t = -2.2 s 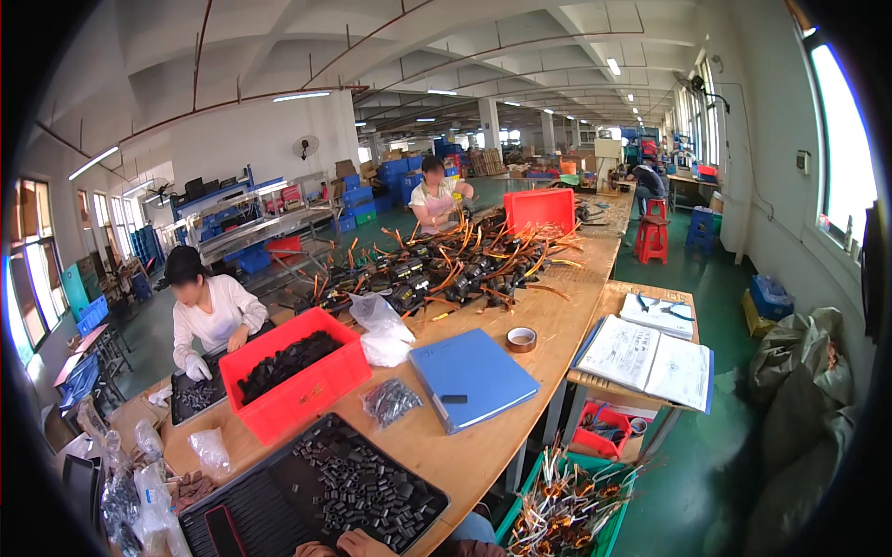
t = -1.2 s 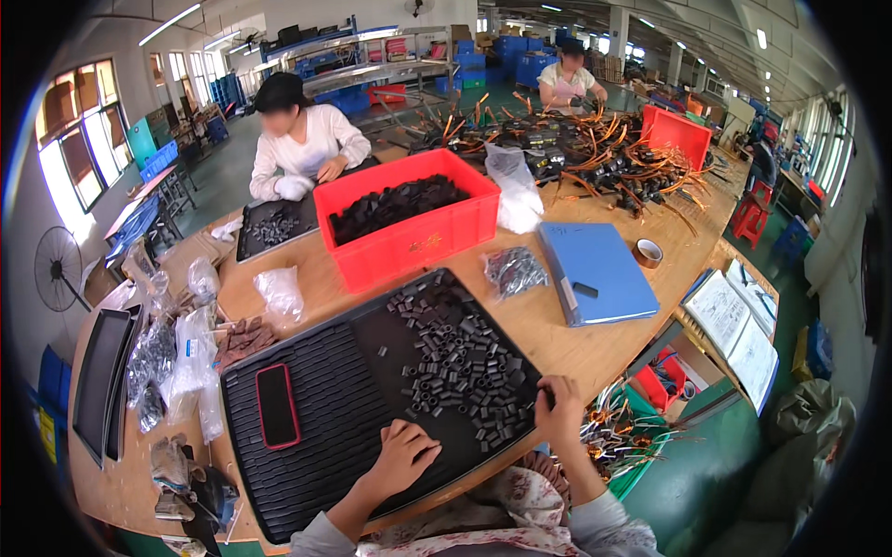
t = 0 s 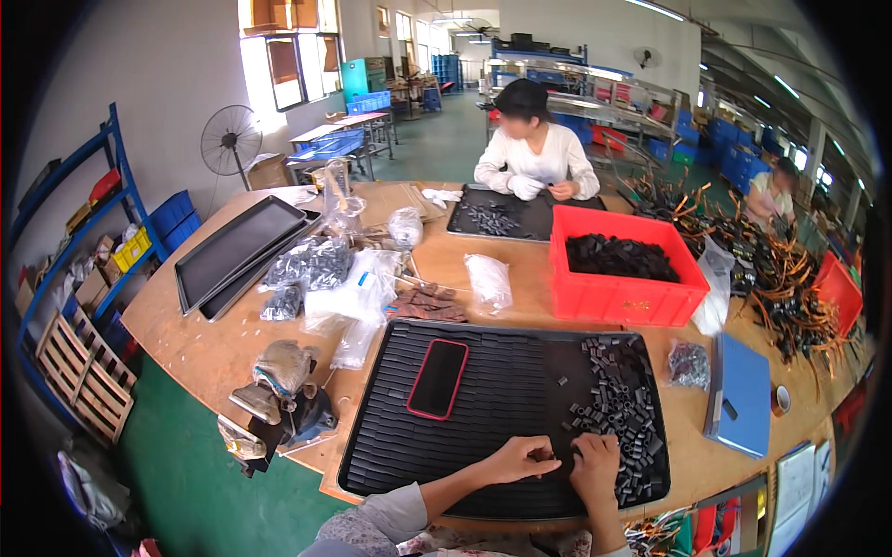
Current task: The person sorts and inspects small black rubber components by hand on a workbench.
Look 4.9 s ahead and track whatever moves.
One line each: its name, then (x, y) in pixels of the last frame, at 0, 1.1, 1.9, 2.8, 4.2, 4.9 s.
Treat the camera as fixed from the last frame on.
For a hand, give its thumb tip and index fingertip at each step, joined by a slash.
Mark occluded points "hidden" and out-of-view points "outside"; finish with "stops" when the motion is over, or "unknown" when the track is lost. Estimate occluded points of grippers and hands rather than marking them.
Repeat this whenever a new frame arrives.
left hand: (556, 465)/(547, 464) (561, 479)/(561, 473) (547, 454)/(552, 448) (555, 457)/(573, 449) (551, 467)/(556, 460) (549, 467)/(554, 460)
right hand: (576, 460)/(576, 446) (566, 472)/(572, 465) (555, 477)/(559, 472) (623, 449)/(630, 439) (579, 454)/(586, 446) (560, 459)/(565, 455)

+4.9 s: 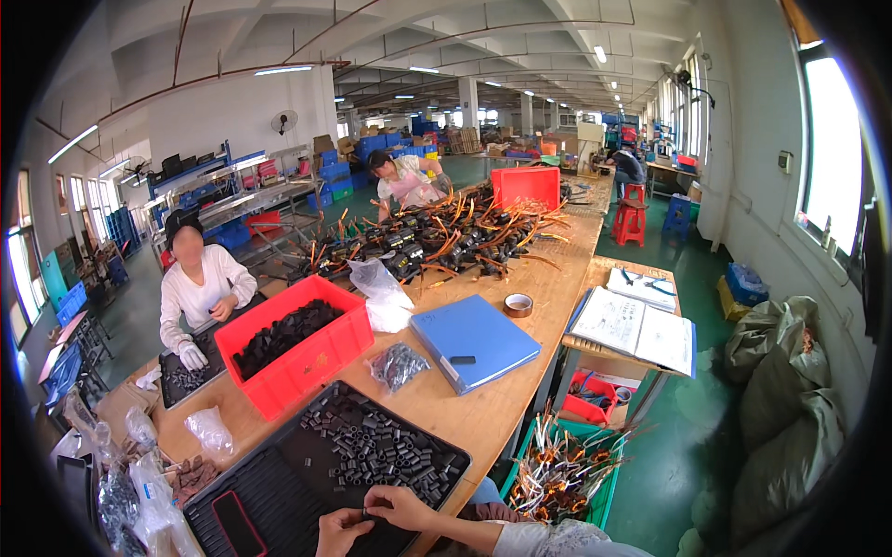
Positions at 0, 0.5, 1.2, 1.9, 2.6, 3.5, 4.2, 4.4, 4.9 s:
left hand: (368, 523)/(368, 515) (342, 508)/(344, 502) (343, 515)/(337, 501) (376, 520)/(371, 517) (367, 514)/(368, 508) (370, 522)/(369, 519) (356, 511)/(359, 505) (358, 520)/(358, 511) (361, 525)/(360, 515)
right hand: (370, 511)/(370, 506) (372, 517)/(363, 503) (365, 530)/(354, 519) (453, 452)/(454, 441) (388, 492)/(392, 487) (363, 510)/(370, 505) (381, 506)/(382, 505) (597, 538)/(545, 550) outside

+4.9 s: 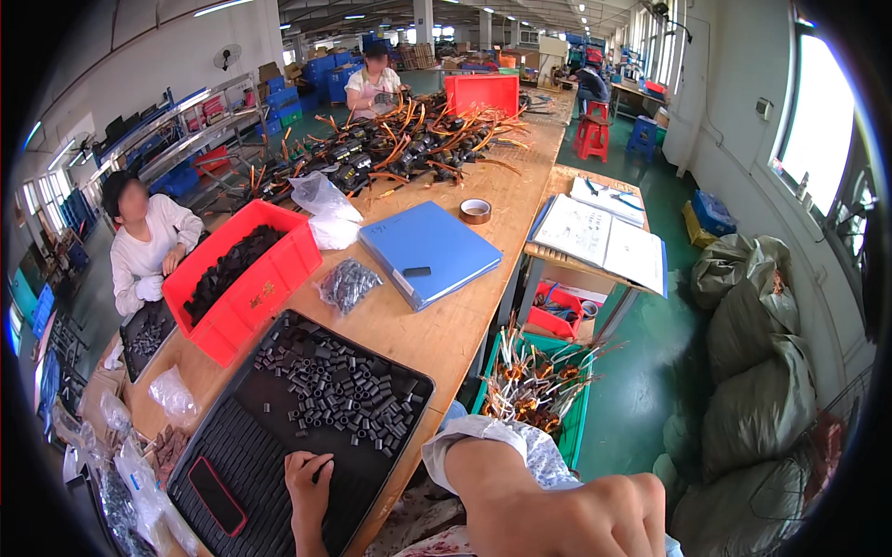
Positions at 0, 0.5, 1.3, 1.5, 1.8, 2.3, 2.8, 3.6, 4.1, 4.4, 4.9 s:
right hand: outside outside (354, 407)/(361, 402) (404, 399)/(397, 381) (414, 400)/(405, 391) (366, 416)/(360, 406) (358, 454)/(343, 437) (411, 271)/(418, 243) (342, 438)/(339, 430) (338, 453)/(338, 447) (348, 454)/(340, 442)

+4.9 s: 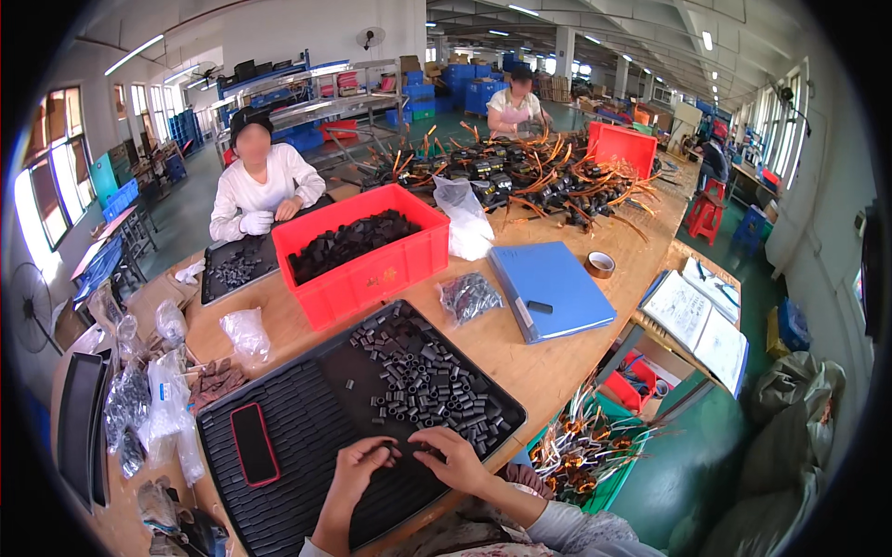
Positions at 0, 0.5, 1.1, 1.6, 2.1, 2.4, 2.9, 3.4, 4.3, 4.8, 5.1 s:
left hand: (387, 450)/(393, 442) (388, 452)/(392, 442) (393, 449)/(395, 438) (391, 454)/(389, 444) (396, 451)/(390, 437) (397, 452)/(397, 452) (390, 452)/(383, 447) (394, 463)/(394, 452) (404, 467)/(406, 462) (387, 447)/(391, 435) (378, 447)/(380, 437)
right hand: (418, 456)/(415, 442) (442, 457)/(435, 450) (514, 413)/(513, 405) (495, 408)/(495, 401) (496, 396)/(499, 386) (418, 449)/(419, 437) (425, 452)/(423, 436) (440, 460)/(424, 441) (408, 460)/(408, 455) (497, 420)/(500, 406) (494, 432)/(497, 412)

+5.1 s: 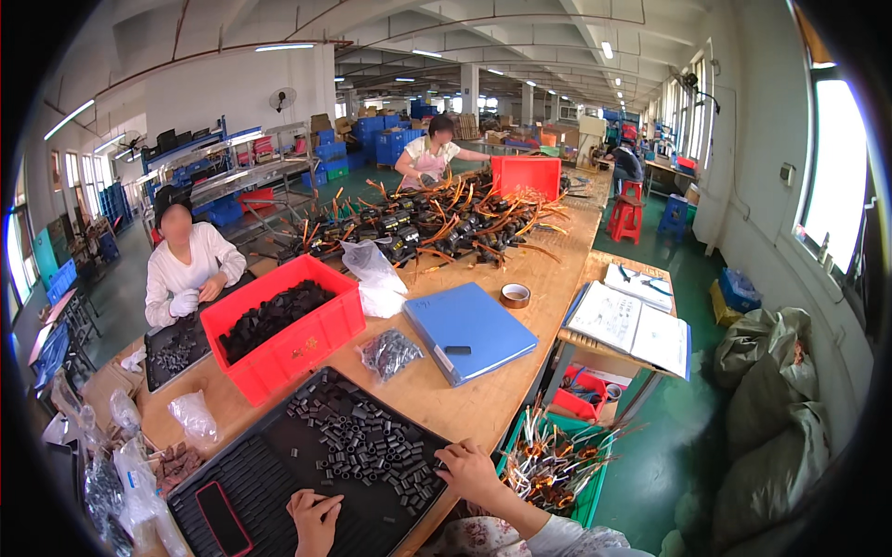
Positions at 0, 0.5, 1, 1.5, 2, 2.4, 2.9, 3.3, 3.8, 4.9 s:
left hand: (334, 506)/(333, 496) (341, 511)/(341, 504) (358, 513)/(350, 500) (354, 511)/(354, 511) (362, 517)/(362, 509) (361, 520)/(362, 512) (353, 511)/(354, 502) (344, 496)/(344, 484) (331, 494)/(333, 487) (334, 499)/(340, 494)
right hand: (441, 474)/(439, 455) (450, 468)/(443, 451) (401, 486)/(395, 472) (392, 498)/(380, 481) (388, 490)/(371, 474) (359, 508)/(360, 502) (366, 512)/(365, 505) (409, 485)/(406, 479) (380, 471)/(369, 463) (312, 466)/(292, 456)

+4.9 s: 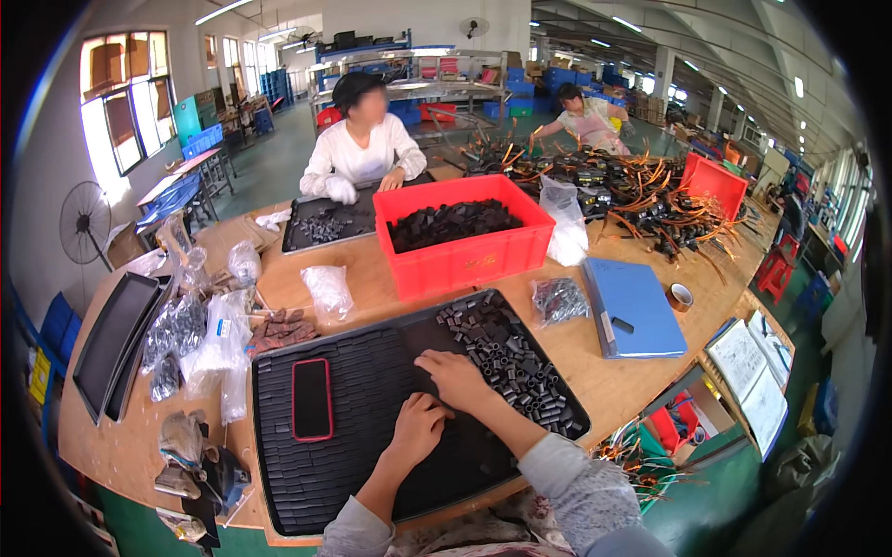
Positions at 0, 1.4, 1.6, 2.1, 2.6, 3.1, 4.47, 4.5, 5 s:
left hand: (441, 419)/(451, 417) (446, 415)/(452, 407) (461, 420)/(460, 412) (465, 429)/(462, 428) (467, 441)/(464, 435) (467, 440)/(470, 430) (436, 417)/(437, 406) stops
right hand: (437, 379)/(422, 362) (526, 375)/(526, 361) (489, 404)/(494, 395) (472, 429)/(475, 420) (472, 425)/(477, 419) (472, 434)/(477, 426) (544, 413)/(549, 397) (544, 413)/(550, 396) (549, 399)/(554, 387)

